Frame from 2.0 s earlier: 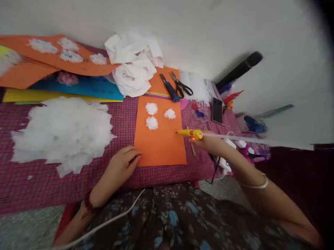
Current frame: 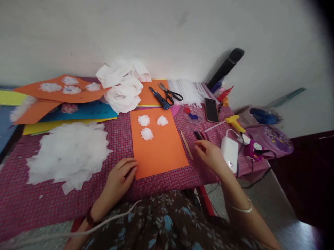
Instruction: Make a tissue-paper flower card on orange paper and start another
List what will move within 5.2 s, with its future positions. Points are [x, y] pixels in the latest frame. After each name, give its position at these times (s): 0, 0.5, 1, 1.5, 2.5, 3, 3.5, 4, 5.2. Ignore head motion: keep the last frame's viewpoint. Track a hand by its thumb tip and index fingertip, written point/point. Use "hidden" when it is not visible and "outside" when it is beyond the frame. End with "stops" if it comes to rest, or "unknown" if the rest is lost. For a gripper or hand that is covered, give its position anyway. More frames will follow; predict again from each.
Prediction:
thin wooden stick: [187, 144] [188, 138] [188, 131] [188, 127] [197, 119] [193, 121] [192, 120] [193, 121] [186, 118]
left hand: [135, 167]/[140, 165] [136, 167]/[142, 167] [130, 168]/[135, 169] [93, 131]/[90, 132] [164, 124]/[165, 127] [162, 122]/[163, 125] [162, 128]/[164, 130] [163, 131]/[165, 134] [167, 130]/[167, 132]
right hand: [196, 147]/[194, 144] [191, 147]/[185, 137] [190, 127]/[185, 126] [187, 127]/[183, 127] [193, 118]/[189, 118] [190, 117]/[185, 122] [190, 117]/[185, 122] [189, 117]/[184, 122] [182, 114]/[178, 120]

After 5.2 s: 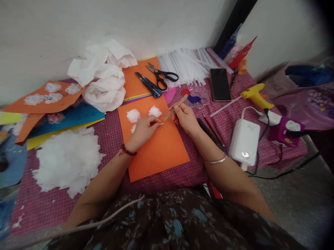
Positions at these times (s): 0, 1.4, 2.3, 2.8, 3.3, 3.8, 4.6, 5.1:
right hand: [172, 102]/[170, 110] [177, 95]/[174, 105] [171, 102]/[170, 108] [168, 103]/[170, 110] [169, 103]/[171, 109] [171, 104]/[172, 110] [167, 106]/[170, 112] [171, 102]/[172, 108]

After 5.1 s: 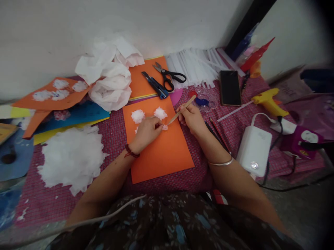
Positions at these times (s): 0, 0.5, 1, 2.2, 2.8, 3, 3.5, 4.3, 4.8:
thin wooden stick: [182, 110] [184, 110] [181, 110] [181, 111] [182, 111] [180, 111] [183, 112] [186, 112] [178, 118]
left hand: [160, 125]/[161, 129] [165, 129]/[166, 130] [162, 124]/[164, 129] [164, 126]/[165, 127] [163, 126]/[163, 128] [162, 126]/[163, 128] [155, 123]/[161, 122] [76, 195]/[80, 196] [71, 196]/[74, 196]
right hand: [178, 104]/[179, 110] [180, 104]/[180, 111] [176, 106]/[176, 112] [174, 106]/[176, 112] [176, 105]/[177, 112] [175, 105]/[176, 112] [179, 105]/[180, 111] [180, 112]/[185, 114] unknown

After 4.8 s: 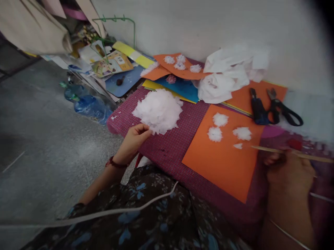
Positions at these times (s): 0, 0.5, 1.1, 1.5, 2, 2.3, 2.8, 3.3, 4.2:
thin wooden stick: [280, 153] [273, 152] [299, 155] [274, 152] [279, 153] [302, 156] [316, 163] [284, 154] [277, 151]
small white tissue piece: [152, 131] [254, 149] [248, 126] [241, 131] [245, 138] [255, 142] [247, 148] [244, 147] [243, 146]
left hand: [153, 131]/[152, 133] [257, 152]/[246, 149] [243, 126]/[242, 127] [237, 131]/[236, 131] [237, 135]/[238, 137] [246, 139]/[246, 141] [244, 147]/[241, 149] [243, 145]/[239, 146] [243, 141]/[241, 145]

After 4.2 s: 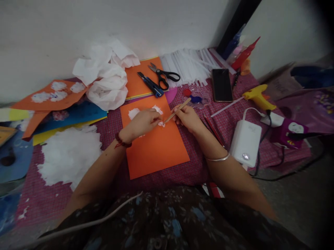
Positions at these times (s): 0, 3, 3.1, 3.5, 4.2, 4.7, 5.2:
thin wooden stick: [177, 110] hidden [187, 107] [182, 108] [177, 111] [182, 108] [176, 120]
small white tissue piece: hidden [47, 183] [56, 167] [122, 134] [136, 125] [137, 131] [160, 123]
left hand: [158, 120]/[161, 123] [55, 187]/[49, 181] [66, 173]/[57, 160] [126, 138]/[127, 133] [137, 128]/[133, 128] [131, 118]/[134, 137] [159, 116]/[160, 124]

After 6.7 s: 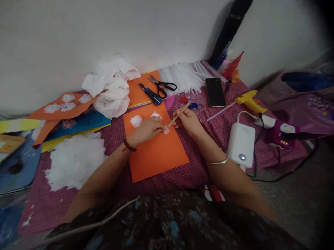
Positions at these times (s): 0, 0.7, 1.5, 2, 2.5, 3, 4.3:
left hand: [163, 128]/[165, 132] [162, 127]/[165, 129] [154, 137]/[158, 129] [160, 129]/[163, 131] [160, 126]/[159, 131] [102, 139]/[112, 132] [79, 192]/[79, 191]
right hand: [174, 110]/[174, 115] [176, 111]/[175, 115] [171, 113]/[171, 117] [178, 107]/[177, 113] [172, 110]/[173, 116] [181, 110]/[180, 113] [187, 113]/[182, 116]

